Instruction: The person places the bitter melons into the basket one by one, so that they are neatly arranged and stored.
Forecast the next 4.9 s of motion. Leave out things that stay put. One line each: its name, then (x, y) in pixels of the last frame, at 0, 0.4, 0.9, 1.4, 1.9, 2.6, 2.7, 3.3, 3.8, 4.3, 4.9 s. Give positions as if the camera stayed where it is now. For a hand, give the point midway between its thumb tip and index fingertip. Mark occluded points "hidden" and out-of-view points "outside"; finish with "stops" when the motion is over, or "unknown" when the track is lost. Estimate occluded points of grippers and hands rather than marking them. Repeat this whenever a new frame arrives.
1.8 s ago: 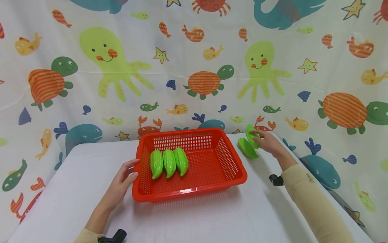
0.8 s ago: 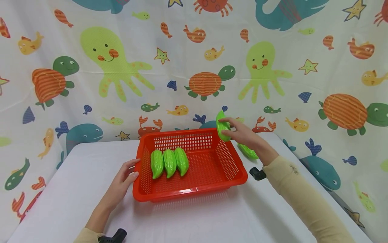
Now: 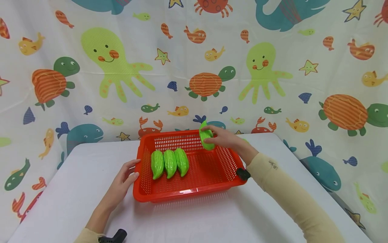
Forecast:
green bitter melon: (206, 136) (202, 144) (197, 154) (195, 160) stops
right hand: (199, 137) (193, 144) (188, 154) (187, 161) (187, 160) (187, 158) (187, 159) (189, 152) (204, 131) (226, 124) (243, 134)

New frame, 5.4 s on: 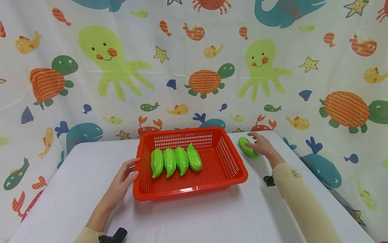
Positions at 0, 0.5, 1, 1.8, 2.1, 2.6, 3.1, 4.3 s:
green bitter melon: (248, 147) (247, 147) (248, 147) (250, 151) (250, 151) (250, 150) (249, 149) (231, 128)
right hand: (244, 140) (242, 145) (242, 146) (243, 148) (242, 149) (242, 149) (241, 149) (225, 126)

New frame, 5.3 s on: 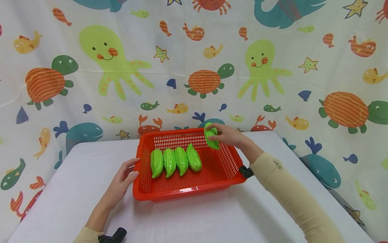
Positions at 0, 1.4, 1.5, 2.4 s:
green bitter melon: (211, 136) (206, 155) stops
right hand: (203, 135) (197, 155) stops

